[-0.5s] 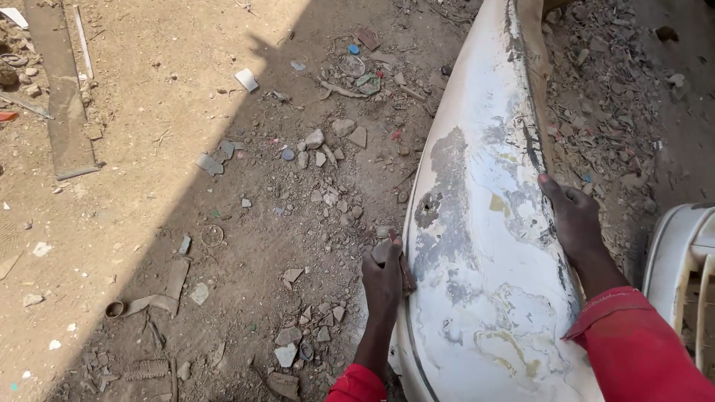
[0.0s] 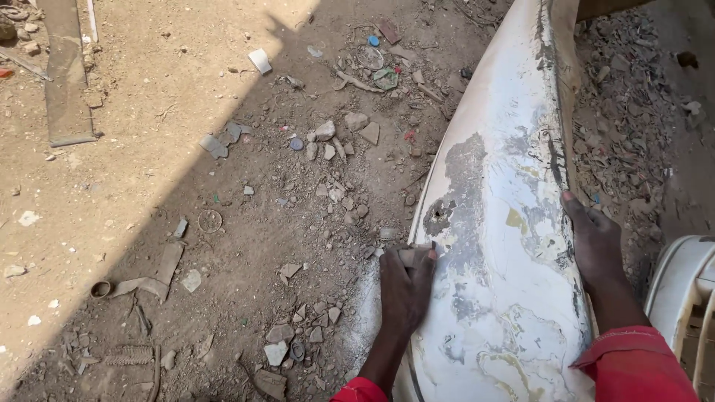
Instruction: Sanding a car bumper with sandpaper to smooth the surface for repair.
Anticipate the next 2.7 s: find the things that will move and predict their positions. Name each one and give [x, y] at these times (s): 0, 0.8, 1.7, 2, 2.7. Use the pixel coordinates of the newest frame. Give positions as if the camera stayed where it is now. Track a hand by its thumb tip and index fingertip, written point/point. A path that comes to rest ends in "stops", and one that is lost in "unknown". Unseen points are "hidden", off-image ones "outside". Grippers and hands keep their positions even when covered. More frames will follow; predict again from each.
folded piece of sandpaper: [411, 258] [414, 256] [413, 234] [413, 255] [408, 253]
left hand: [430, 253]/[407, 249] [434, 253]/[412, 246] [424, 234]/[408, 230] [424, 254]/[414, 249] [419, 250]/[412, 247]
right hand: [567, 197]/[587, 236] [563, 198]/[581, 239] [561, 197]/[560, 196] [562, 194]/[562, 197] [558, 193]/[583, 234]

